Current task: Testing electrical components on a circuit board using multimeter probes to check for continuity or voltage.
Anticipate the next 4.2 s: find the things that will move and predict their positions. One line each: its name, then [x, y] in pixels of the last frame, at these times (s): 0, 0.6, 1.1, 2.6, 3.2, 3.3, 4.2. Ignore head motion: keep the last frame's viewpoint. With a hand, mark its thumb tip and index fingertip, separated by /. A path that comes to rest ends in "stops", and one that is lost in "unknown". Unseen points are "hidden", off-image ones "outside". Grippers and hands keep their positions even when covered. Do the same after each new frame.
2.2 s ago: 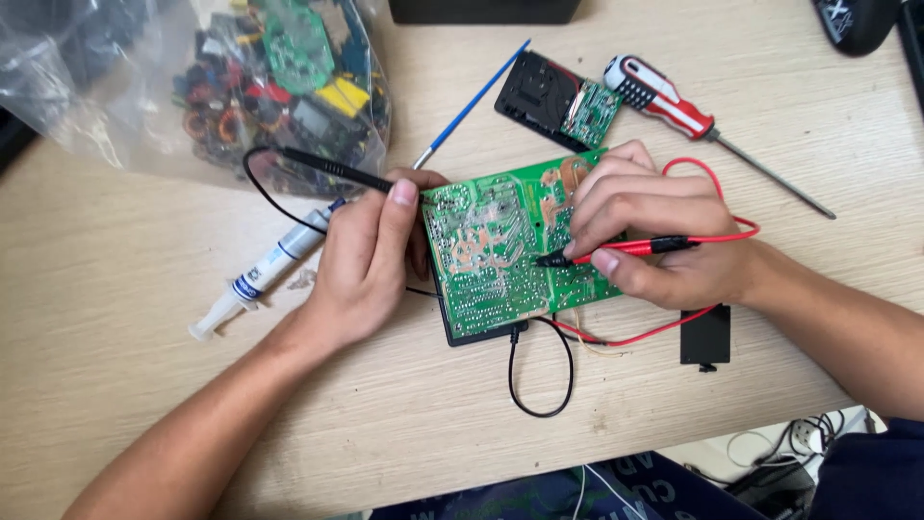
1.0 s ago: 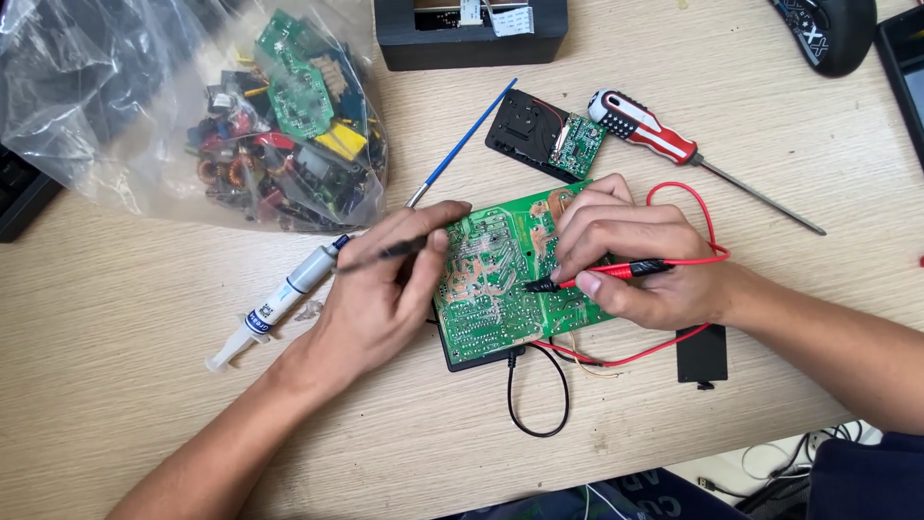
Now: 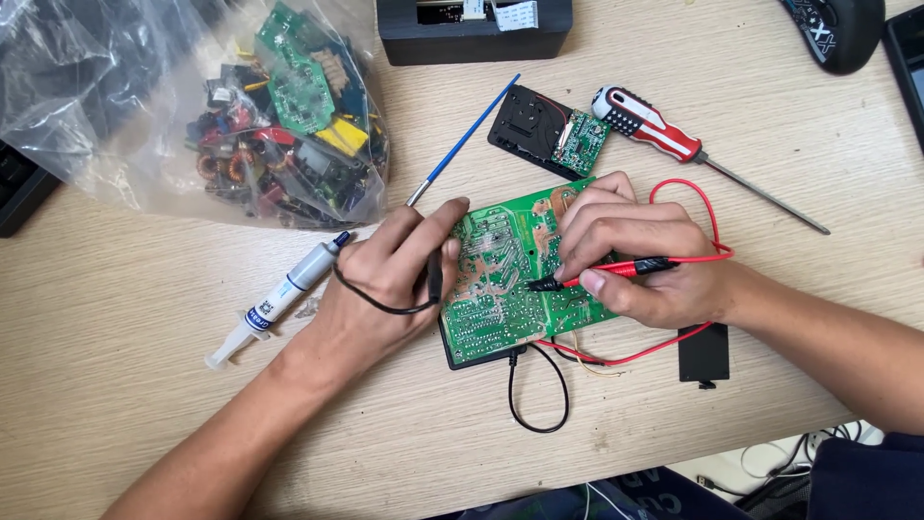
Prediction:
red multimeter probe: [609, 270] [610, 271] [608, 270] [617, 246] [629, 199] [634, 170] [611, 252]
black multimeter probe: [435, 274] [411, 247] [351, 212] [358, 189] [356, 187] [358, 189] [351, 221]
left hand: [449, 241]/[462, 204] [444, 237]/[461, 207] [414, 222]/[426, 273] [417, 214]/[413, 273] [416, 212]/[409, 275] [416, 212]/[410, 274] [307, 231]/[289, 261]
right hand: [580, 274]/[566, 282] [580, 274]/[567, 282] [582, 278]/[566, 279] [590, 247]/[577, 244] [605, 203]/[591, 196] [612, 172]/[600, 160] [603, 233]/[590, 245]

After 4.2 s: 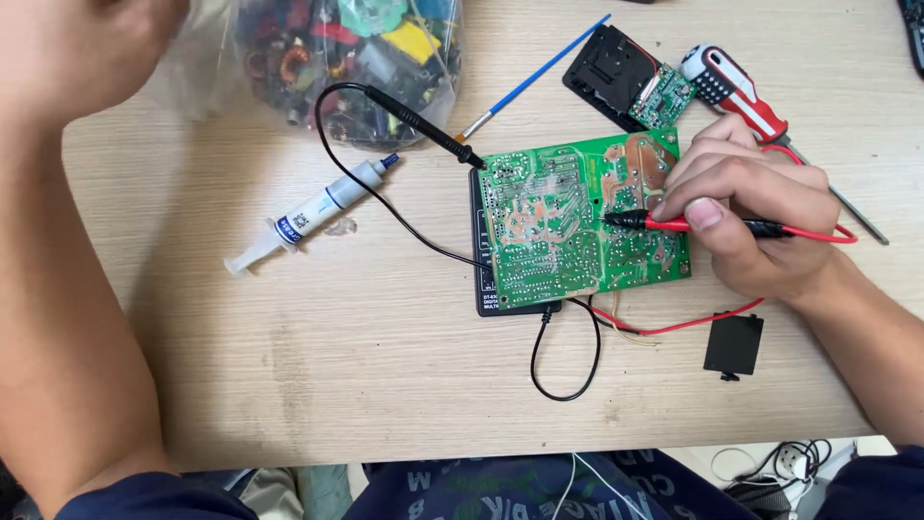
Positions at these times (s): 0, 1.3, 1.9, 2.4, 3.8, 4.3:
red multimeter probe: [690, 222] [691, 235] [602, 259] [524, 259] [532, 244] [611, 274]
left hand: [380, 136]/[350, 169] [376, 104]/[373, 19] [603, 277]/[567, 273] [557, 270]/[556, 249] [561, 257]/[550, 233] [604, 278]/[596, 244]
right hand: [689, 200]/[664, 214] [674, 223]/[651, 226] [623, 332]/[613, 222] outside [784, 122]/[798, 134] [601, 306]/[621, 247]

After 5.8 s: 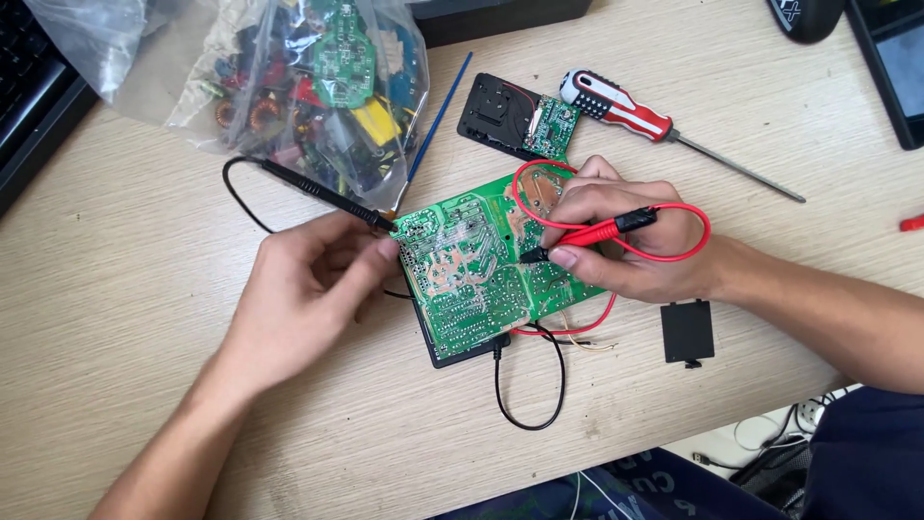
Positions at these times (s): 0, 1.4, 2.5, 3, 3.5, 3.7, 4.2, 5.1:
red multimeter probe: [593, 234] [597, 212] [597, 208] [588, 226] [600, 207] [605, 197] [604, 203] [639, 169]
left hand: [392, 248]/[391, 269] [395, 231]/[382, 273] [393, 231]/[388, 281] [393, 231]/[383, 282] [392, 232]/[381, 285] [392, 231]/[380, 284] [389, 229]/[401, 270] [391, 229]/[383, 284]
right hand: [554, 259]/[549, 242] [558, 234]/[549, 214] [557, 236]/[549, 218] [553, 255]/[543, 232] [559, 231]/[551, 209] [562, 217]/[567, 198] [560, 207]/[585, 216] [607, 183]/[607, 193]

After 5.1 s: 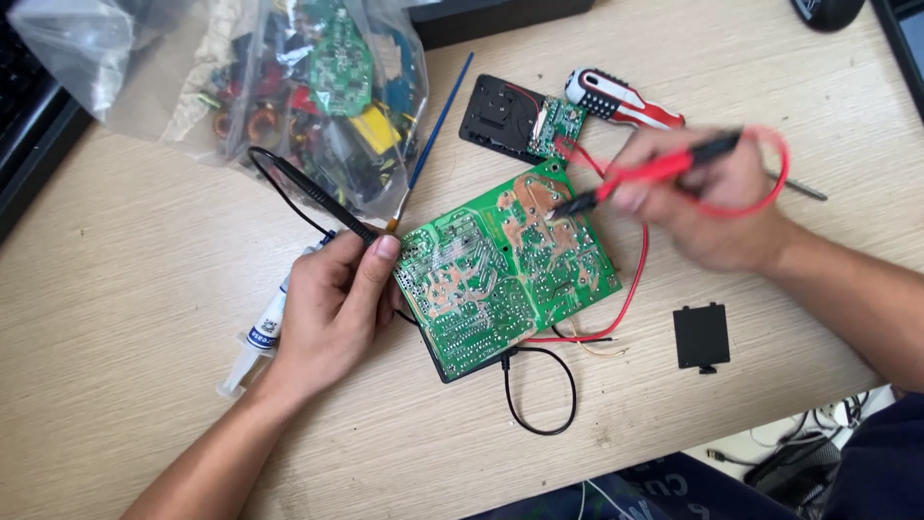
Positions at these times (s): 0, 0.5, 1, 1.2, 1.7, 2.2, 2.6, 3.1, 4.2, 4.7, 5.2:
red multimeter probe: [650, 172] [641, 160] [625, 192] [618, 210] [611, 243] [604, 273] [593, 298] [588, 316] [574, 331] [580, 325] [580, 308]
left hand: [392, 239]/[386, 293] [390, 239]/[377, 293] [389, 239]/[388, 292] [387, 237]/[397, 283] [388, 235]/[403, 277] stops
right hand: [615, 187]/[616, 196] [596, 172]/[617, 182] [584, 206]/[597, 211] [580, 221]/[593, 233] [572, 249]/[588, 259] [564, 275]/[576, 287] [560, 301]/[564, 302] [552, 319]/[547, 312] [551, 333]/[547, 321] [548, 330]/[542, 321] [549, 311]/[547, 303]

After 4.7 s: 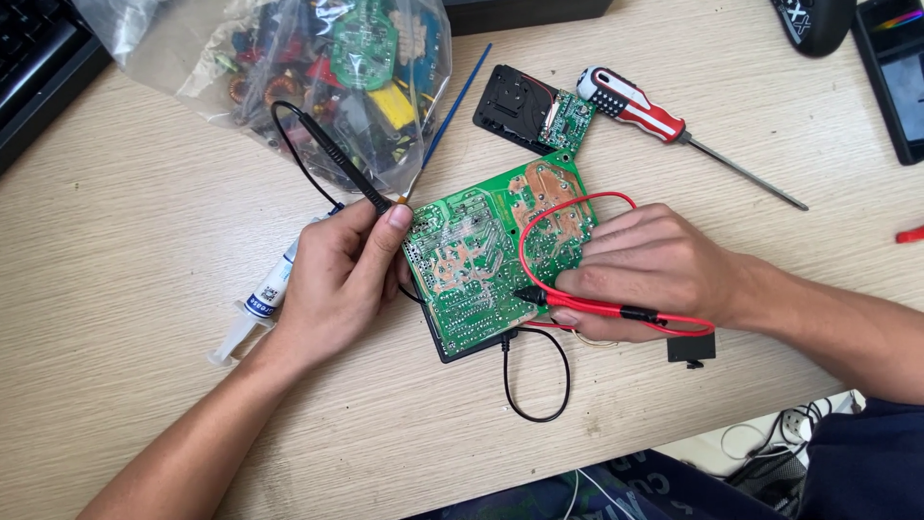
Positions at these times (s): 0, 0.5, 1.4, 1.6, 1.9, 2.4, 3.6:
red multimeter probe: [586, 305] [587, 289] [589, 278] [590, 280] [589, 269] [594, 266] [624, 206]
left hand: [401, 211]/[412, 256] [401, 212]/[412, 256] [398, 210]/[411, 254] [399, 211]/[412, 255] [399, 210]/[410, 254] [398, 211]/[410, 256] [399, 218]/[381, 269]
right hand: [555, 309]/[548, 301] [557, 290]/[554, 284] [559, 280]/[558, 275] [559, 281]/[558, 277] [560, 270]/[558, 268] [565, 262]/[565, 264] [583, 215]/[593, 212]

